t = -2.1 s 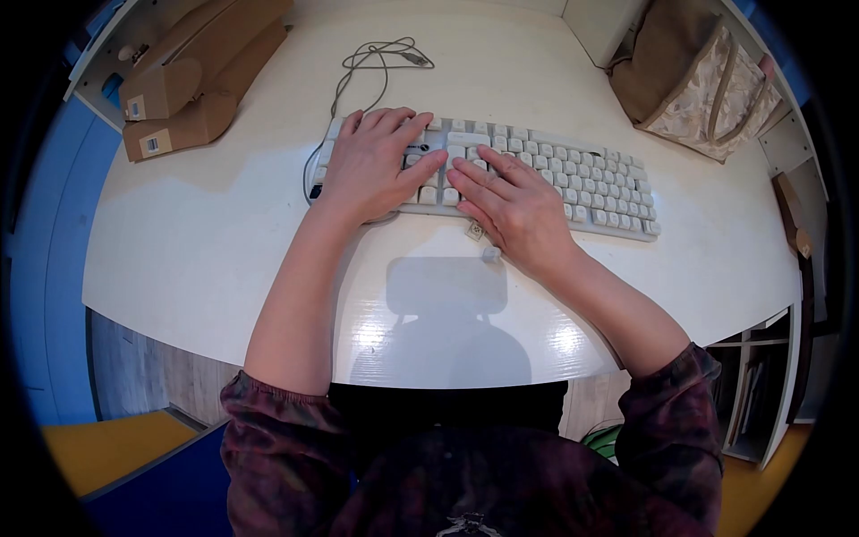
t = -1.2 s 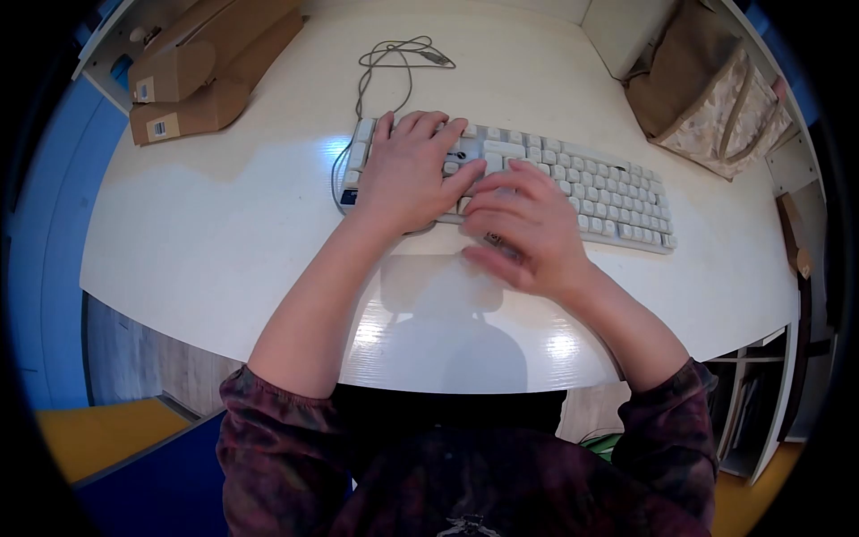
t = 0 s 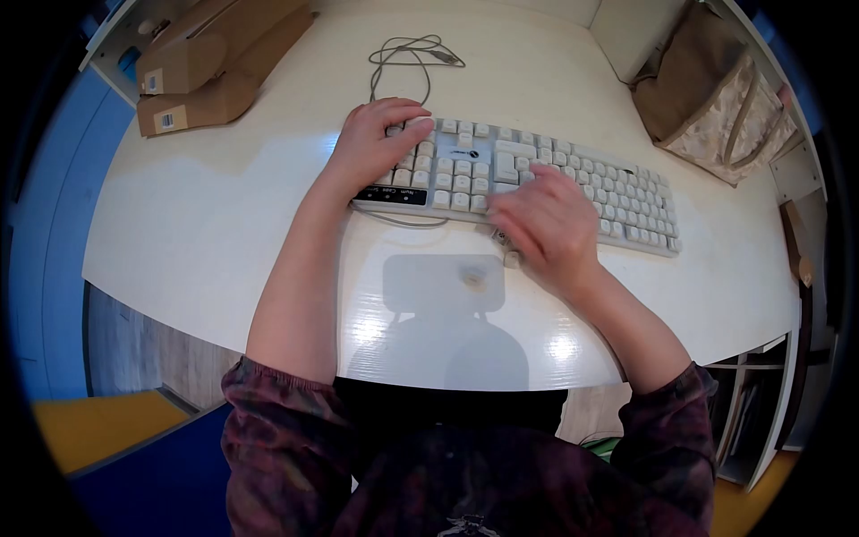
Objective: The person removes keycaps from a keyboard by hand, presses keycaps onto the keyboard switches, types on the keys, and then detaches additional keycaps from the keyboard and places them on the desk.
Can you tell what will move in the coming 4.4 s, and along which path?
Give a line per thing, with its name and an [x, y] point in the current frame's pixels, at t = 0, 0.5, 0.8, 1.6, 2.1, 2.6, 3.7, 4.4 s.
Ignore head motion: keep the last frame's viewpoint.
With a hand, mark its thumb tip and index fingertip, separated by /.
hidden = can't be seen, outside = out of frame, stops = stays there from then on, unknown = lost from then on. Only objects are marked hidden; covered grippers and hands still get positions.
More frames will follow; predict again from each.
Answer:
white keycap: [493, 215] [482, 251] stops
white keycap: hidden hidden [494, 206] [500, 191] [443, 281] stops
white keycap: [478, 203] [478, 203] [478, 203] [478, 203] [480, 204] [482, 206] [449, 246] [448, 249]
left hand: [428, 124]/[422, 118] [434, 127]/[425, 118] [443, 133]/[434, 119] stops
right hand: [493, 219]/[500, 206] [485, 227]/[490, 198] [492, 221]/[490, 189] [503, 198]/[506, 183] [479, 242]/[478, 217] [482, 221]/[484, 187] [474, 247]/[472, 239] [462, 219]/[457, 186]

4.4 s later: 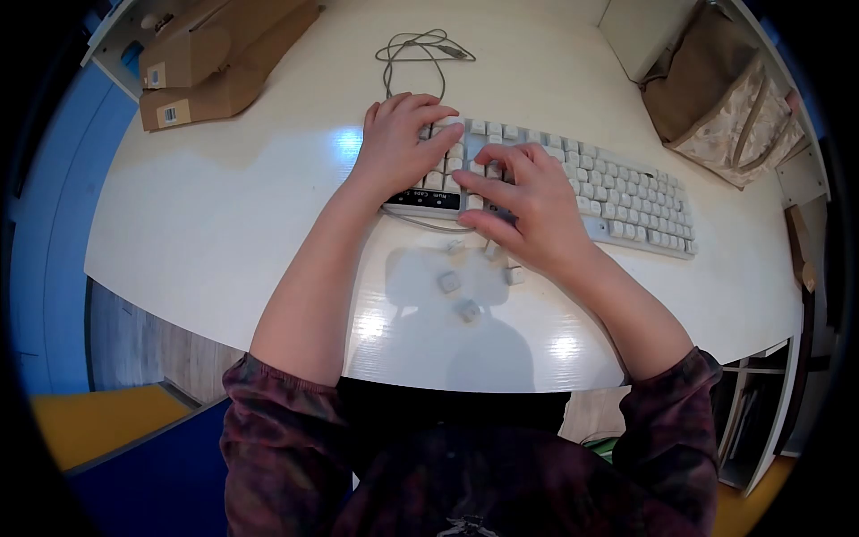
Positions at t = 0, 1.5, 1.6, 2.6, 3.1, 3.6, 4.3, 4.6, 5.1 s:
white keycap: [474, 203] [495, 171] [512, 201] [517, 261] stops
white keycap: hidden hidden hidden [618, 226] [618, 226] [619, 223] [600, 245] [602, 250] [603, 263]
right hand: [470, 218]/[465, 184] [503, 177]/[496, 172] [517, 209]/[516, 204] [526, 270]/[524, 250] [617, 239]/[618, 199] [611, 231]/[612, 203] [598, 253]/[607, 244] [607, 247]/[613, 240] [625, 226]/[627, 204]

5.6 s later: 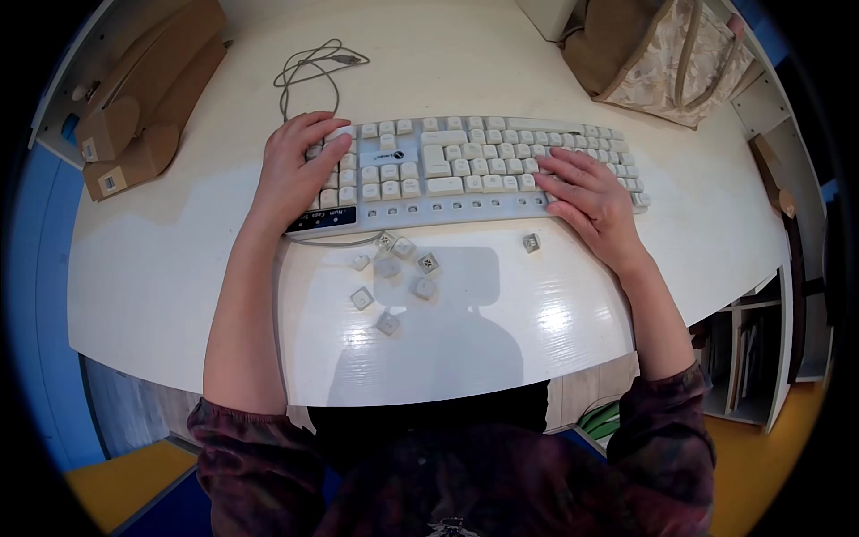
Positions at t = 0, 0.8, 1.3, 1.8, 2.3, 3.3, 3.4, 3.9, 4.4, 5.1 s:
white keycap: [553, 199] [555, 211] [546, 264] stops
right hand: [547, 209]/[540, 177] [554, 210]/[557, 200] [584, 189]/[580, 163] [561, 205]/[557, 172] [559, 198]/[557, 168] [558, 198]/[550, 166] [559, 198]/[551, 167] [565, 204]/[554, 169] [565, 195]/[555, 170] [572, 206]/[568, 202]

